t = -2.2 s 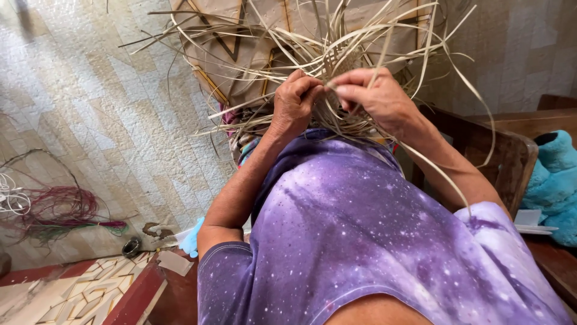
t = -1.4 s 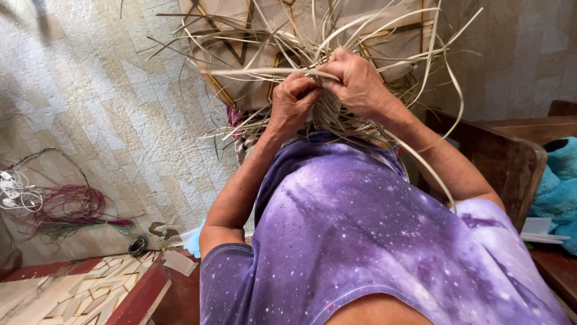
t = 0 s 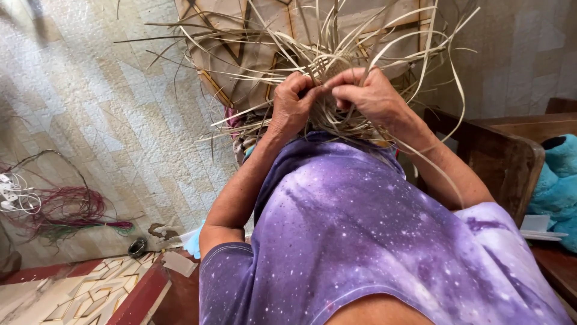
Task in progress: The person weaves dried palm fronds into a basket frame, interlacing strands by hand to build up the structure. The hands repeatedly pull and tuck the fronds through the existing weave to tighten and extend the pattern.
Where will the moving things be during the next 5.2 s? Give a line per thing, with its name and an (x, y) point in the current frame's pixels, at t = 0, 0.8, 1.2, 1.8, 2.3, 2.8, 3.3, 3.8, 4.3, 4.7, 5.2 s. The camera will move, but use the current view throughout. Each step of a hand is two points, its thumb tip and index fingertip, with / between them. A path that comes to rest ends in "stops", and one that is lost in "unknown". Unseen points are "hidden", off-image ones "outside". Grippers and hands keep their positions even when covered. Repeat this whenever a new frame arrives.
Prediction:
partly woven palm frond basket: (330, 92) (323, 85) (324, 79) (328, 81) (323, 82) (319, 82) (322, 80) (318, 86) (319, 88) (320, 79) (321, 78)
left hand: (323, 88)/(315, 93) (313, 81)/(313, 79) (313, 78)/(304, 89) (318, 83)/(306, 74) (260, 27)/(213, 22) (298, 86)/(296, 85) (313, 79)/(305, 81) (308, 79)/(305, 75) (310, 72)/(305, 74) (300, 73)/(302, 81) (299, 96)/(302, 88)
right hand: (334, 95)/(327, 89) (324, 91)/(326, 93) outside/(484, 15) (322, 116)/(341, 124) (322, 115)/(339, 123) (319, 115)/(334, 122) (314, 104)/(335, 111) (312, 84)/(300, 72) (311, 84)/(311, 82) (301, 115)/(322, 98) (306, 113)/(318, 105)

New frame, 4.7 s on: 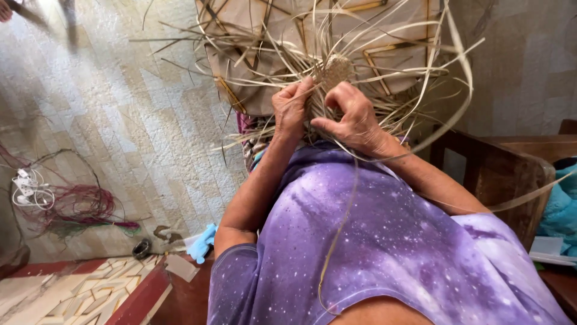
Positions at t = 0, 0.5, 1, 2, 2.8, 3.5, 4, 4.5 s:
partly woven palm frond basket: (328, 88) (330, 87) (330, 89) (318, 105) (317, 109) (319, 112) (325, 103) (326, 103)
left hand: (309, 83)/(311, 90) (308, 102)/(310, 95) (316, 96)/(306, 97) (310, 101)/(306, 105) (308, 107)/(309, 111) (308, 109)/(311, 108) (315, 111)/(316, 112) (317, 107)/(316, 110)
right hand: (309, 121)/(330, 106) (314, 121)/(326, 113) (316, 121)/(325, 112) (302, 99)/(296, 91) (319, 107)/(322, 108) (300, 98)/(301, 97) (317, 122)/(316, 123) (328, 119)/(326, 117)

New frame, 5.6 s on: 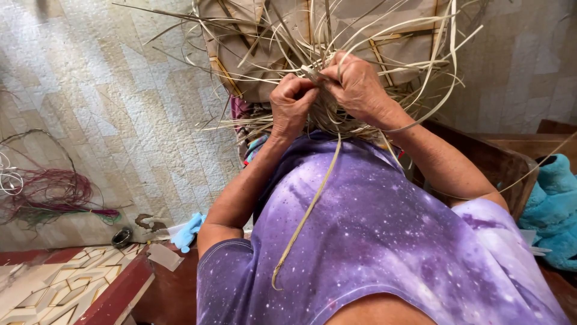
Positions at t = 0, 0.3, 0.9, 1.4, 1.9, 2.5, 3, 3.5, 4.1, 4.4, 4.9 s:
partly woven palm frond basket: (325, 96) (324, 97) (330, 91) (334, 89) (330, 97) (328, 93) (334, 74) (344, 76) (344, 84) (344, 79) (341, 72)
left hand: (315, 89)/(317, 85) (322, 88)/(317, 91) (320, 90)/(320, 93) (323, 88)/(321, 91) (319, 89)/(313, 97) (323, 84)/(314, 94) (323, 62)/(320, 67) (332, 76)/(331, 77) (286, 8)/(290, 8) outside (240, 89)/(211, 89)
right hand: (318, 81)/(315, 79) (320, 86)/(325, 86) (331, 115)/(333, 113) (336, 106)/(335, 107) (327, 91)/(315, 79) (330, 98)/(333, 100) (407, 125)/(424, 138) (346, 99)/(364, 98) (340, 116)/(365, 118) (338, 110)/(363, 113) (333, 103)/(356, 110)

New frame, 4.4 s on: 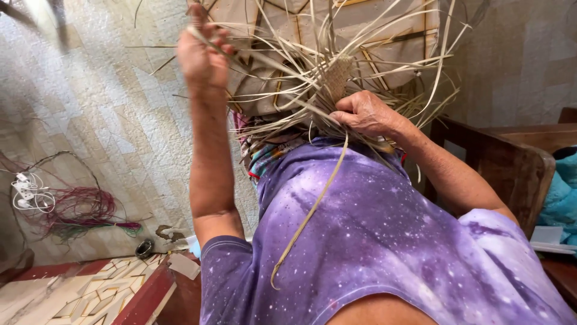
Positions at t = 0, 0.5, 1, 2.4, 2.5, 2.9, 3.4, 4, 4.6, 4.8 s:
partly woven palm frond basket: (333, 87) (331, 79) (327, 79) (327, 72) (328, 74) (323, 76) (326, 78) (320, 87) (311, 99) (319, 92)
left hand: (192, 8)/(206, 10) (232, 105)/(203, 109) (313, 79)/(311, 81) (315, 68)/(314, 75) (311, 70)/(310, 76) (297, 81)/(299, 78) (306, 91)/(299, 87) (305, 99)/(302, 99) (310, 91)/(308, 95) (305, 98)/(307, 94)
right hand: (331, 116)/(356, 118) (326, 110)/(349, 115) (320, 111)/(342, 118) (287, 113)/(288, 113) (267, 140)/(270, 140) (262, 157)/(245, 146) (316, 112)/(333, 100) (319, 117)/(327, 108) (303, 85)/(304, 88) (317, 123)/(317, 123)

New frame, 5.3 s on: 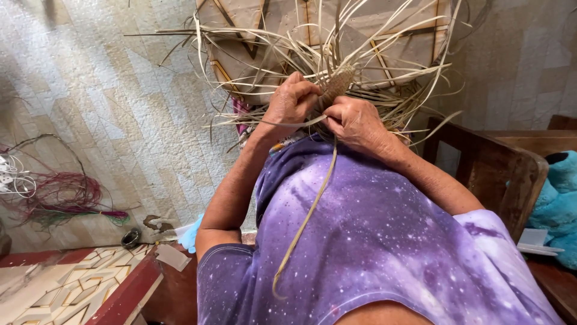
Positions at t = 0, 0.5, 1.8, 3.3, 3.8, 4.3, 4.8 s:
partly woven palm frond basket: (332, 90) (333, 90) (330, 100) (333, 98) (334, 96) (343, 75) (339, 83)
left hand: (316, 95)/(319, 95) (321, 90)/(320, 94) (323, 93)/(321, 99) (327, 91)/(329, 87) (325, 84)/(324, 88) (334, 73)/(328, 80) (300, 47)/(306, 54)
right hand: (325, 120)/(327, 118) (337, 108)/(335, 110) (322, 81)/(320, 80) (335, 86)/(331, 80) (326, 102)/(338, 99) (345, 151)/(324, 142) (354, 121)/(352, 124)

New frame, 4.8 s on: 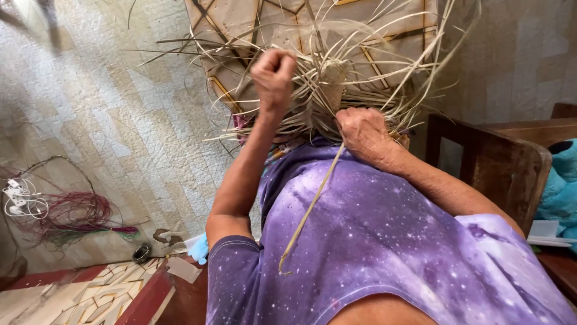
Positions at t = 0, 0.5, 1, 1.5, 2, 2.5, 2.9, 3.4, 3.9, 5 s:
partly woven palm frond basket: (329, 88) (327, 90) (326, 88) (326, 90) (321, 93) (318, 96) (321, 85) (323, 87) (319, 92) (313, 108)
left hand: (288, 57)/(294, 63) (282, 90)/(284, 90) (303, 102)/(303, 95) (317, 89)/(311, 92) (311, 87)/(302, 85) (306, 81)/(307, 85) (290, 94)/(290, 95) (304, 91)/(295, 84) (307, 101)/(304, 100) (304, 108)/(308, 106)
right hand: (347, 124)/(346, 127) (331, 121)/(340, 123) (329, 120)/(339, 123) (327, 122)/(337, 125) (316, 83)/(312, 75) (309, 88)/(312, 83) (303, 103)/(300, 93) (312, 115)/(328, 102) (319, 119)/(325, 102) (311, 108)/(312, 112)

